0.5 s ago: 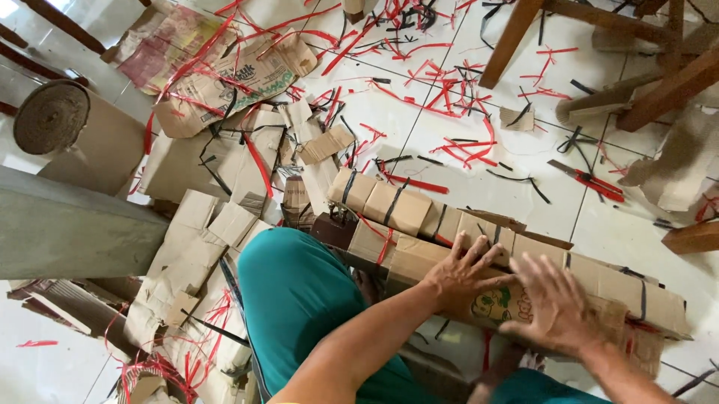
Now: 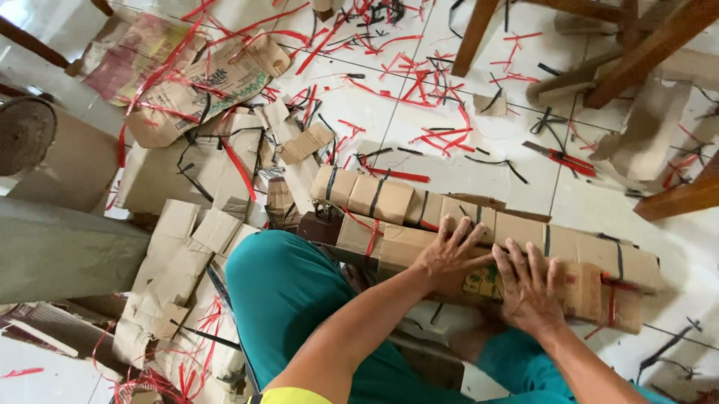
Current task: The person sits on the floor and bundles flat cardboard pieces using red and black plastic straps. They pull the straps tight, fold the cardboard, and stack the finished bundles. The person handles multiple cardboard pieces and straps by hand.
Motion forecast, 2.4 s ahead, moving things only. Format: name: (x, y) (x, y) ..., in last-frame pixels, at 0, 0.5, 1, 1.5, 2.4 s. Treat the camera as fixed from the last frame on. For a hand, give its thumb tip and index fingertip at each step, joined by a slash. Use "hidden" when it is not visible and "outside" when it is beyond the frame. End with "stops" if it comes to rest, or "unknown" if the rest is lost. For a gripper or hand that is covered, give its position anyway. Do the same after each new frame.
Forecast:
green-printed folded cardboard with red straps: (490, 277) (495, 247) (498, 249) (486, 221) (466, 232)
long cardboard bundle with black straps: (483, 222) (483, 222) (483, 222) (503, 175) (465, 192)
left hand: (470, 278)/(498, 253) (476, 272)/(506, 228) (447, 264)/(489, 230) (430, 218)/(468, 198) (386, 274)/(388, 234)
right hand: (504, 288)/(496, 250) (518, 258)/(507, 220) (517, 256)/(513, 221) (501, 244)/(507, 201) (453, 248)/(470, 201)

